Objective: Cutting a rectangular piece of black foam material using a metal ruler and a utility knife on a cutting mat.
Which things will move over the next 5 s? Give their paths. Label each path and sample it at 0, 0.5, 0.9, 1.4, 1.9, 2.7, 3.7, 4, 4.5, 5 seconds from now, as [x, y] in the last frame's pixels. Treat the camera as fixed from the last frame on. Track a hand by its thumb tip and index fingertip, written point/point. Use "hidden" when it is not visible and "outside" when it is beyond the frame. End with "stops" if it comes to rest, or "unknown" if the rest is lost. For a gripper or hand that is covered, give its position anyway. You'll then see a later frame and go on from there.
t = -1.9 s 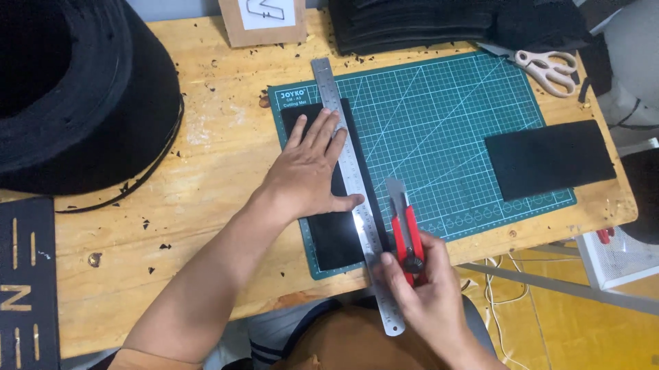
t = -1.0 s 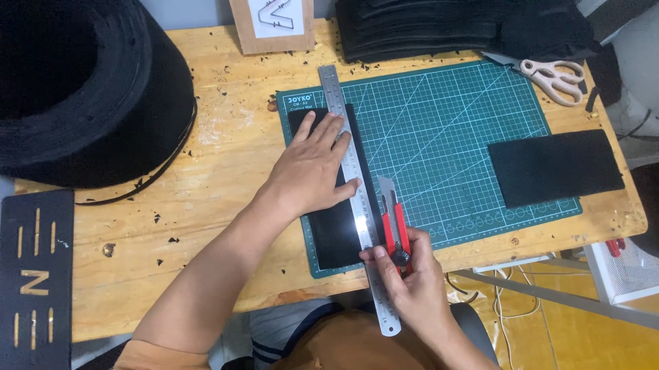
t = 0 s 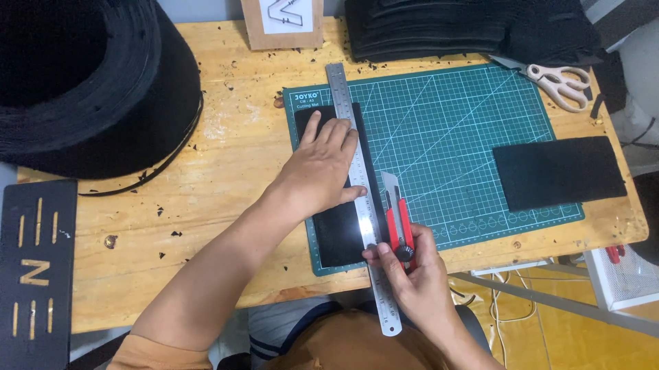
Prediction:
red utility knife: [399, 224] [399, 223] [399, 225] [400, 225] [400, 226] [413, 260] stops
left hand: [365, 192]/[356, 132] [364, 191]/[358, 163] [374, 212]/[362, 164] [371, 223]/[359, 174] [373, 232]/[364, 177] [379, 248]/[364, 175] [380, 221]/[365, 171] [376, 229]/[364, 173] [384, 252]/[366, 172] [383, 255]/[364, 172]
right hand: [383, 248]/[390, 231] [382, 247]/[391, 231] [383, 249]/[391, 231] [384, 249]/[391, 232] [384, 250]/[392, 233] [395, 284]/[401, 266] [395, 284]/[400, 267] [395, 283]/[401, 266] [396, 284]/[403, 265] [398, 288]/[401, 266]

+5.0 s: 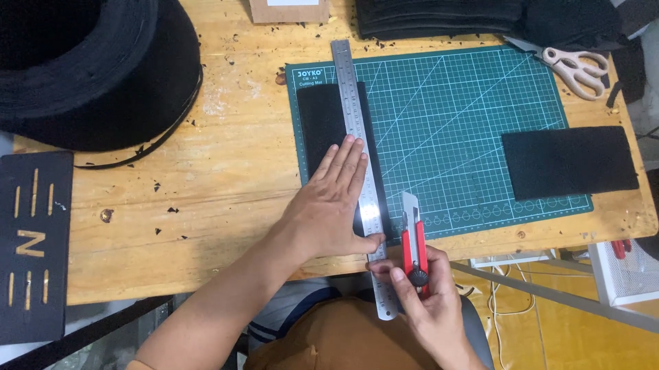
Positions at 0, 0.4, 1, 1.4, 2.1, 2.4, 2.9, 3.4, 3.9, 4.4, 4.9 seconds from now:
red utility knife: [415, 246] [405, 215] [387, 199] [385, 200] [386, 222] [391, 234] [395, 247] [396, 247] [425, 249] [419, 258] [416, 259]
right hand: [398, 273]/[402, 251] [397, 245]/[416, 196] [382, 227]/[394, 179] [379, 232]/[391, 184] [381, 259]/[392, 206] [390, 279]/[399, 223] [392, 293]/[402, 236] [395, 291]/[404, 234] [411, 285]/[440, 227] [385, 287]/[441, 237] [387, 286]/[438, 236]

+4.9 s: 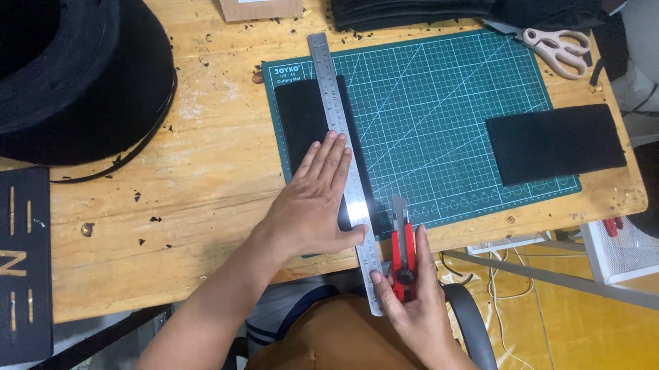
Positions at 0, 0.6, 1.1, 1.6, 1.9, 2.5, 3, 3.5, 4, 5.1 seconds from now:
red utility knife: [404, 252] [404, 251] [395, 241] [379, 231] [378, 229] [376, 227] [375, 228] [382, 243] [389, 264] [379, 238]
right hand: [376, 281]/[425, 227] [375, 281]/[423, 226] [393, 280]/[406, 227] [377, 268]/[384, 214] [376, 269]/[382, 212] [374, 265]/[379, 211] [374, 276]/[381, 220] [383, 297]/[386, 240] [393, 325]/[392, 265] [379, 280]/[382, 222]

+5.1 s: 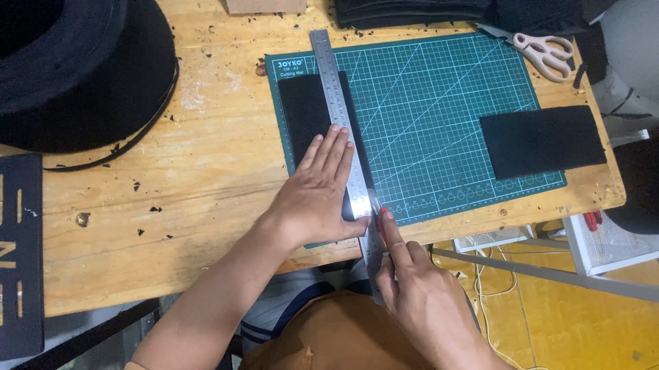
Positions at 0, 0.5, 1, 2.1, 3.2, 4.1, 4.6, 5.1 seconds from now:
metal ruler: [351, 165] [351, 165] [351, 165] [351, 168] [348, 166] [348, 153] [345, 148] [336, 153]
red utility knife: [382, 227] [382, 229] [387, 245] [406, 180] [490, 107] [496, 112] stops
long black foam rectangle: [328, 153] [328, 152] [328, 153] [329, 156] [333, 156] [335, 156] [345, 147] [361, 111]
left hand: [372, 223]/[353, 141] [374, 224]/[353, 140] [372, 223]/[353, 142] [371, 221]/[353, 144] [326, 127]/[299, 95] [308, 83]/[300, 75] [315, 67]/[299, 57] [296, 66]/[286, 60]
right hand: [382, 268]/[386, 212] [385, 277]/[388, 220] [391, 299]/[394, 244] [377, 219]/[414, 163] [485, 117]/[504, 110] [357, 124]/[358, 103] [366, 108]/[358, 99] [395, 78]/[387, 68]

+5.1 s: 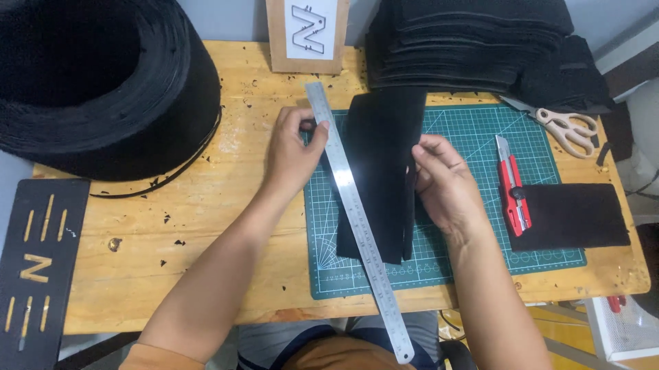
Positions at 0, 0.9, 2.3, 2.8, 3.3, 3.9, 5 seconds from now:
metal ruler: [353, 209] [368, 235] stops
long black foam rectangle: [381, 173] [422, 137] [389, 128] [388, 132] [389, 132] [355, 113] [364, 136]
left hand: [325, 127]/[317, 120] [342, 127]/[323, 111] [380, 123]/[373, 107] [384, 124]/[380, 112] [382, 123]/[377, 113] [331, 92]/[320, 77] [353, 121]/[348, 93]
right hand: [416, 147]/[410, 137] [461, 130]/[458, 119] [414, 140]/[436, 100] [429, 132]/[433, 100] [430, 133]/[426, 111] [440, 124]/[400, 136] [404, 170]/[396, 137]

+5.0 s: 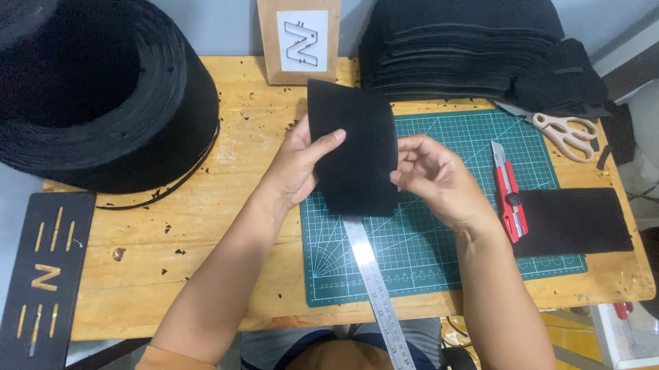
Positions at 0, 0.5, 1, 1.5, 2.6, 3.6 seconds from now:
beige-handled scissors: [552, 127] [552, 127] [552, 127] [549, 125] [545, 169] [435, 280]
left hand: [343, 134]/[338, 106] [346, 137]/[339, 116] [349, 138]/[343, 124] [350, 139]/[348, 126] stops
right hand: [393, 180]/[385, 148] [399, 163]/[388, 153] [458, 131]/[461, 124] [554, 143]/[569, 119] [532, 199]/[540, 174] [442, 330]/[421, 279]

